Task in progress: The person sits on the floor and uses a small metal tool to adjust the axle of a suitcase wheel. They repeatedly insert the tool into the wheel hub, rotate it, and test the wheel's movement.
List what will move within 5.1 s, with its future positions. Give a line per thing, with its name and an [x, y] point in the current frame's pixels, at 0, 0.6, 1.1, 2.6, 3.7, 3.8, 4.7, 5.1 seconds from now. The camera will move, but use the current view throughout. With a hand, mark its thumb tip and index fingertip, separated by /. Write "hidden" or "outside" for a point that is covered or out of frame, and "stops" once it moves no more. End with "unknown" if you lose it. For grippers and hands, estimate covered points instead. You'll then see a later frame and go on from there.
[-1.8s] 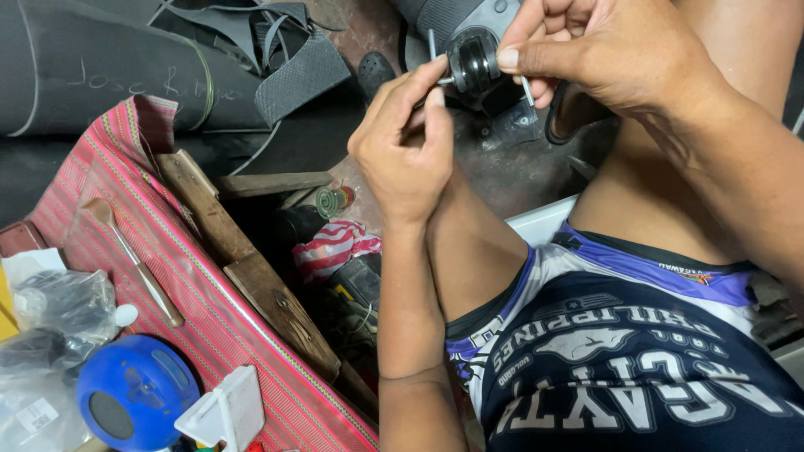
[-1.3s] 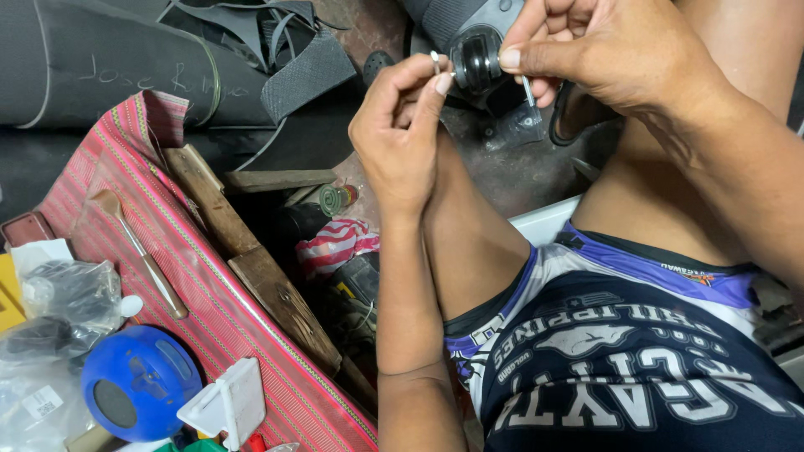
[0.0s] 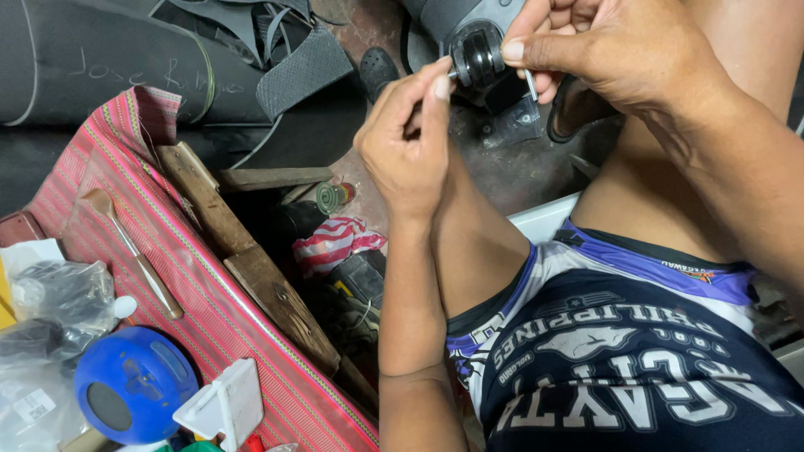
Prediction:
silver L-shaped hex key: [450, 75] [434, 52] [446, 82] [432, 45] [445, 80] [442, 72] stops
silver L-shaped hex key: [530, 83] [530, 84] [527, 82] [529, 82] [526, 80] [526, 74] [526, 62] [507, 59]
left hand: [443, 87]/[439, 64] [445, 72]/[436, 43] [443, 101]/[443, 73] [446, 64]/[435, 37] [440, 77]/[433, 70] [439, 73]/[432, 61] [447, 76]/[440, 65] [450, 77]/[441, 64]
right hand: [510, 51]/[515, 46] [511, 52]/[513, 51] [507, 49]/[509, 48] [507, 50]/[512, 48] [498, 45]/[506, 48] [508, 43]/[513, 49] [533, 21]/[518, 36] [520, 44]/[522, 57]

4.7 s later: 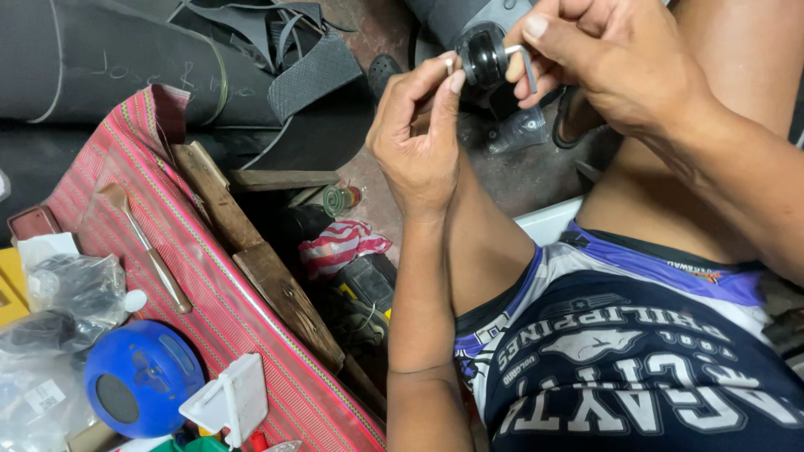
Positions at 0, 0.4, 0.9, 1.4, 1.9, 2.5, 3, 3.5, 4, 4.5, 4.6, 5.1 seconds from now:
silver L-shaped hex key: [450, 67] [448, 72] [440, 77] [450, 80] [448, 93] [467, 87] [469, 80] [451, 56] [463, 98] [469, 73] [472, 71] [476, 66]
silver L-shaped hex key: [528, 65] [510, 63] [512, 34] [515, 44] [511, 62] [542, 85] [543, 86] [541, 89] [538, 86] [544, 61] [542, 64] [556, 35]
black suitcase caster wheel: [484, 55] [484, 66] [481, 63] [482, 67] [486, 63] [493, 66] [496, 62] [496, 64] [498, 65] [500, 49] [499, 49] [506, 32]
left hand: [453, 79]/[447, 69] [456, 80]/[447, 68] [452, 82]/[444, 73] [429, 80]/[440, 76] [449, 113]/[443, 78] [457, 89]/[454, 72] [459, 70]/[461, 64] [461, 75]/[443, 30] [468, 100]/[463, 76] [469, 81]/[463, 60] [472, 80]/[466, 62] [476, 70]/[477, 60]
right hand: [533, 27]/[520, 42] [522, 49]/[525, 62] [527, 42]/[514, 4] [510, 73]/[522, 10] [515, 67]/[539, 53] [523, 45]/[540, 94] [525, 47]/[539, 97] [523, 51]/[541, 105] [526, 44]/[536, 99] [534, 20]/[550, 77] [532, 24]/[547, 80] [567, 52]/[548, 4]

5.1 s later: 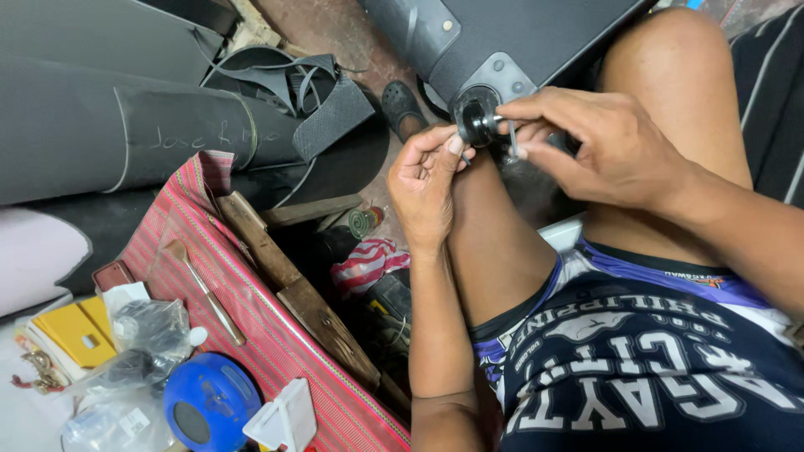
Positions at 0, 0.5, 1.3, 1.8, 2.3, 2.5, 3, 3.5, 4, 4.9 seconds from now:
silver L-shaped hex key: [456, 137] [458, 136] [460, 134] [468, 132] [473, 167] [463, 141] [464, 139] [466, 130] [447, 133] [454, 129]
silver L-shaped hex key: [513, 133] [512, 94] [509, 123] [524, 141] [520, 138] [521, 135] [548, 118] [560, 114] [532, 103] [533, 100]
black suitcase caster wheel: [476, 119] [486, 125] [487, 122] [488, 116] [486, 116] [486, 112] [494, 107] [494, 104] [486, 112] [490, 110]
left hand: [457, 142]/[457, 131] [463, 144]/[464, 135] [460, 143]/[461, 140] [466, 144]/[467, 139] [459, 148]/[467, 145] [457, 145]/[463, 139] [458, 151]/[471, 145] [463, 139]/[460, 131] stops
right hand: [522, 148]/[505, 109] [514, 113]/[513, 51] [512, 124]/[526, 112] [511, 117]/[527, 151] [511, 120]/[527, 147] [514, 114]/[519, 148] [527, 92]/[541, 131] [542, 83]/[549, 115] [523, 105]/[538, 115] [528, 101]/[538, 108]

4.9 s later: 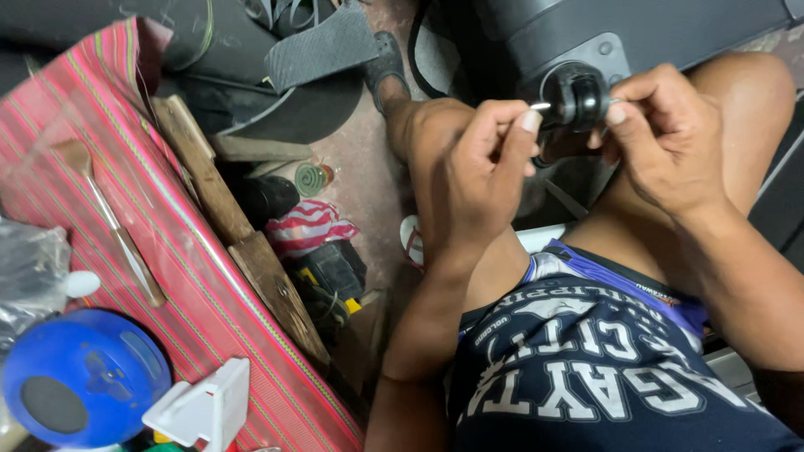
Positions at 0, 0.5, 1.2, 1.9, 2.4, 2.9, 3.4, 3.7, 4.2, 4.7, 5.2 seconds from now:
silver L-shaped hex key: [539, 107] [554, 111] [549, 137] [553, 132] [548, 134] [551, 128] [558, 105] [572, 111] [575, 93] [561, 101] [515, 125]
silver L-shaped hex key: [614, 102] [614, 109] [613, 118] [625, 122] [632, 124] [646, 111] [659, 99] [666, 99] [653, 96] [640, 92] hidden
black suitcase caster wheel: [577, 98] [588, 90] [584, 87] [582, 97] [580, 100] [571, 107] [590, 82] [602, 82] [610, 71] [578, 79] [574, 86]
left hand: [531, 121]/[535, 115] [547, 123]/[549, 123] [549, 101]/[557, 133] [573, 139]/[561, 159] [565, 154]/[559, 144] [560, 138]/[547, 132] [562, 122]/[547, 112] [572, 120]/[554, 108] [554, 110]/[561, 101] [568, 111]/[548, 108] [520, 124]/[536, 121]
right hand: [611, 101]/[611, 112] [629, 93]/[626, 102] [620, 93]/[620, 107] [624, 95]/[621, 117] [629, 92]/[624, 128] [603, 98]/[618, 140] [646, 63]/[650, 107] [660, 66]/[666, 108] [669, 53]/[691, 98] [631, 59]/[650, 106] [620, 117]/[595, 69]

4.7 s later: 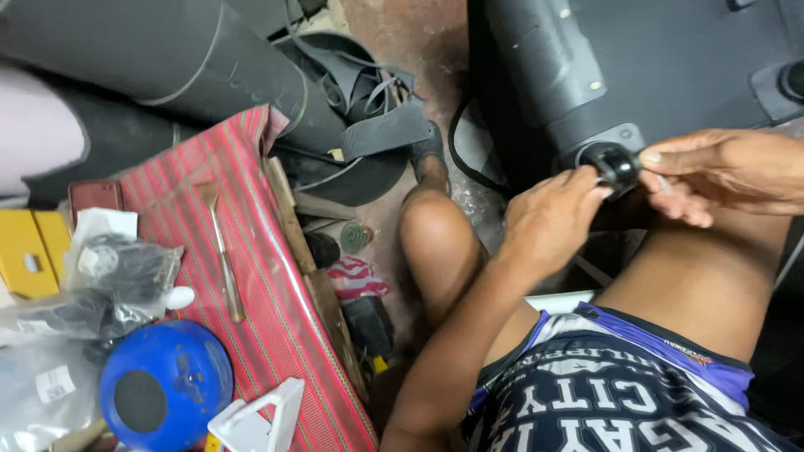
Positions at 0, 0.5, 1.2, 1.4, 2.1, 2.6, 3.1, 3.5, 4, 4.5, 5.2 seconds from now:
silver L-shaped hex key: [599, 182] [561, 197] [524, 211] [526, 220] [589, 253] [564, 263] [562, 266] [559, 264] [597, 259] [592, 238] [584, 207]
silver L-shaped hex key: [662, 182] hidden hidden hidden [604, 259] hidden hidden hidden [634, 265] [673, 249] hidden
black suitcase caster wheel: [611, 167] [610, 172] [627, 174] [620, 169] [620, 169] [644, 173] [669, 170] stops
left hand: [605, 191]/[588, 187] [567, 196]/[577, 196] [527, 205]/[539, 219] [530, 219]/[541, 229] [607, 268]/[587, 267] [630, 193]/[657, 146] [600, 226]/[588, 208] [600, 229]/[600, 211] [596, 274]/[591, 255] [575, 236]/[572, 228] [579, 221]/[583, 211]
right hand: [653, 156]/[671, 194] [649, 199]/[629, 162] [687, 194]/[671, 153] [692, 180]/[661, 168] [583, 261]/[576, 265] [571, 255]/[567, 255] [568, 258]/[564, 260] [565, 255]/[561, 258] [608, 264]/[602, 267] [633, 245]/[641, 213] [707, 211]/[694, 184]

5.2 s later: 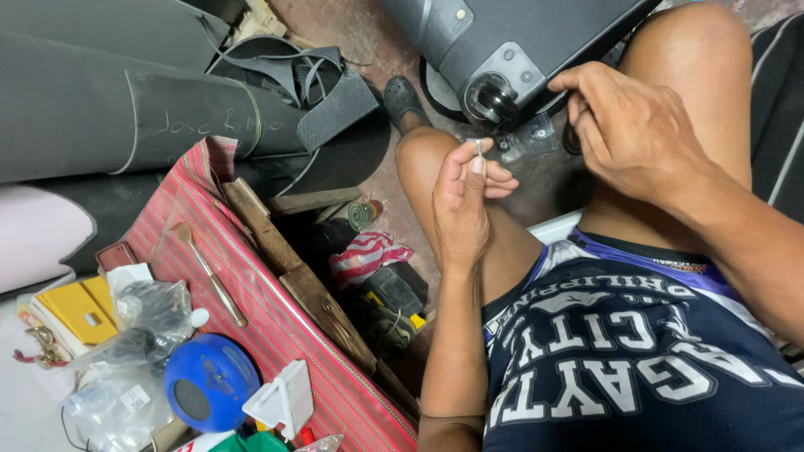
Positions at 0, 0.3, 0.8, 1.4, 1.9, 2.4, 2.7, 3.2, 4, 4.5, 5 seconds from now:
silver L-shaped hex key: [479, 147] [460, 153] [470, 171] [475, 149] [477, 107] [482, 101] [475, 106] [478, 99] [484, 113] hidden hidden
silver L-shaped hex key: hidden hidden hidden [538, 84] [540, 73] [578, 53] [575, 60] [574, 61] [530, 84] [517, 102] [520, 101]
black suitcase caster wheel: [492, 100] [492, 100] [492, 100] [492, 100] [474, 94] [490, 84] [482, 86] [484, 84] [479, 100] [498, 96] [502, 100]
left hand: [474, 163]/[485, 150] [450, 162]/[469, 168] [461, 168]/[478, 164] [466, 153]/[472, 146] [471, 122]/[477, 112] [477, 107]/[475, 103] [475, 113]/[466, 107] [474, 110]/[468, 103] [477, 124]/[479, 118] [468, 130]/[468, 121] [479, 132]/[475, 125]
right hand: [585, 109]/[559, 87] [582, 129]/[566, 118] [614, 114]/[577, 105] [548, 82]/[542, 76] [545, 78]/[551, 75] [583, 67]/[594, 63] [575, 75]/[588, 67] [577, 75]/[589, 70] [533, 86]/[538, 78] [527, 103]/[527, 94] [527, 107]/[529, 98]

